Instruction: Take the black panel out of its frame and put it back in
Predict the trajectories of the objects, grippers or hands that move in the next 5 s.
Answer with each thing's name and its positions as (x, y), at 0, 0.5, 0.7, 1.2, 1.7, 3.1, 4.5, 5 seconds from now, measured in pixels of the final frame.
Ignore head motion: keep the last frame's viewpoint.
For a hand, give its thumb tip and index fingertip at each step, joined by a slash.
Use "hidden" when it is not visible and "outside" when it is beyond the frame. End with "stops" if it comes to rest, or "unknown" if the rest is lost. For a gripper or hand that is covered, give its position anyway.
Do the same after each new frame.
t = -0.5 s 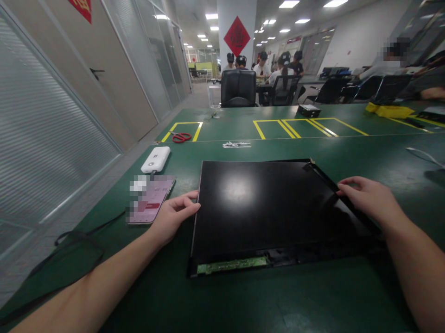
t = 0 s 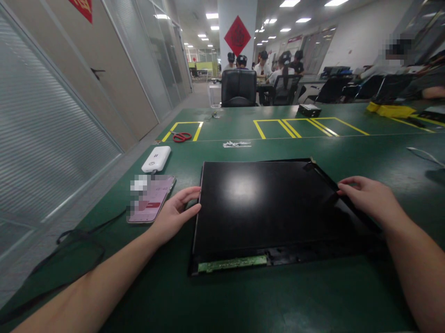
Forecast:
left hand: (203, 204)/(202, 190) (208, 210)/(204, 187) (209, 210)/(201, 185) (209, 211)/(206, 187) (206, 211)/(201, 185) (200, 212)/(207, 190) (198, 212)/(208, 187) (213, 226)/(217, 203)

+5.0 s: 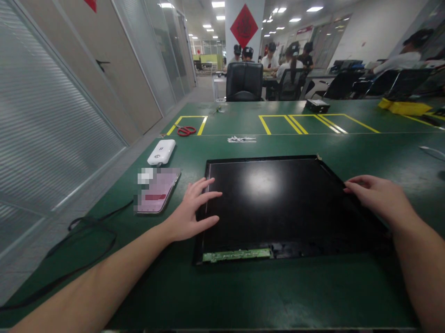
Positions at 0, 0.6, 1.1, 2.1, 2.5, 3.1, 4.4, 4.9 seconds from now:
flat black panel: (275, 197) (274, 196) (274, 195) (273, 195) (274, 193) (271, 190) stops
black frame with green circuit board: (275, 200) (275, 199) (275, 198) (274, 198) (274, 196) (272, 192) stops
left hand: (217, 218)/(222, 196) (220, 274)/(243, 229) (217, 267)/(241, 227) (204, 200)/(206, 180) (202, 196)/(192, 167) (202, 193)/(195, 174) (201, 191)/(194, 174) (204, 188)/(202, 176)

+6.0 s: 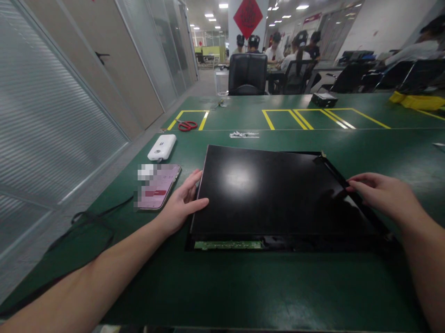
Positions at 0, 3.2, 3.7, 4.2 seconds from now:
flat black panel: (274, 187) hidden (403, 160) (383, 160)
left hand: (209, 201)/(207, 171) (215, 222)/(225, 202) stops

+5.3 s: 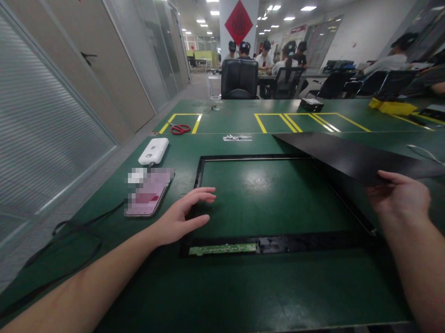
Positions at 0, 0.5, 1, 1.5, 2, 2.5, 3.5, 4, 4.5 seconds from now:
flat black panel: (351, 155) (319, 159) (283, 182) (264, 189) (258, 189) (258, 187) (267, 191) stops
left hand: (207, 217)/(215, 202) (189, 184)/(200, 179) (197, 196)/(206, 180) (197, 199)/(198, 184) (190, 194)/(192, 180) (191, 193)/(194, 177) (206, 199)/(209, 187) (210, 204)/(210, 195) (208, 204)/(208, 196)
right hand: (375, 178)/(390, 172) (392, 173)/(399, 167) (368, 182)/(367, 170) unknown

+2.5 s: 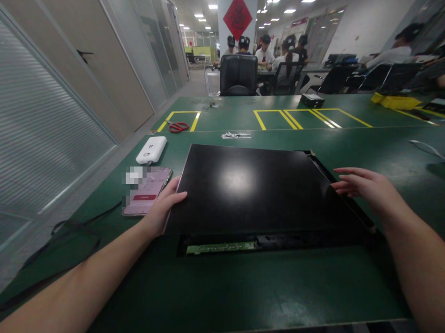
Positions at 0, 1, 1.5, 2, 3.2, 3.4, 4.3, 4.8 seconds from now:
flat black panel: (256, 185) (265, 189) stops
left hand: (187, 192)/(192, 176) (204, 197)/(207, 185) (207, 202)/(208, 193) (205, 202)/(206, 195) (201, 202)/(204, 187) (200, 202)/(203, 186) (197, 200)/(200, 186) (198, 195)/(200, 177)
right hand: (339, 178)/(333, 172) (345, 178)/(339, 176) (336, 183)/(335, 181) (333, 185)/(326, 178) (328, 185)/(325, 179) stops

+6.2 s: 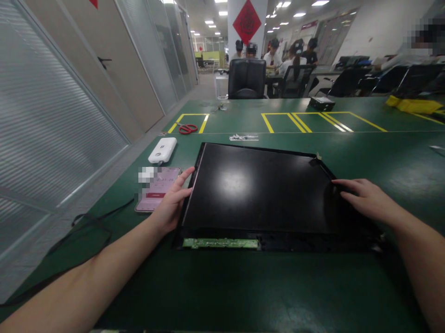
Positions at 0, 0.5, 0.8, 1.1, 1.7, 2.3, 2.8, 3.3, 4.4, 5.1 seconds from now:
flat black panel: (263, 186) (264, 186) (265, 185) (266, 186) (267, 185) (267, 185) (268, 185) (273, 183) (285, 179) (351, 161)
left hand: (198, 190)/(193, 170) (201, 189)/(196, 172) (203, 190)/(202, 177) (204, 189)/(207, 179) (205, 196)/(208, 175) (206, 197)/(209, 176) (206, 197)/(209, 177) (204, 198)/(206, 174) (195, 182)/(198, 166) (187, 177)/(201, 172)
right hand: (340, 190)/(331, 183) (340, 190)/(333, 182) (339, 190)/(333, 183) (340, 190)/(333, 183) (337, 190)/(333, 183) (337, 190)/(335, 183) (336, 188)/(334, 180) (345, 179)/(344, 179) (375, 183)/(351, 172) (435, 176)/(438, 176)

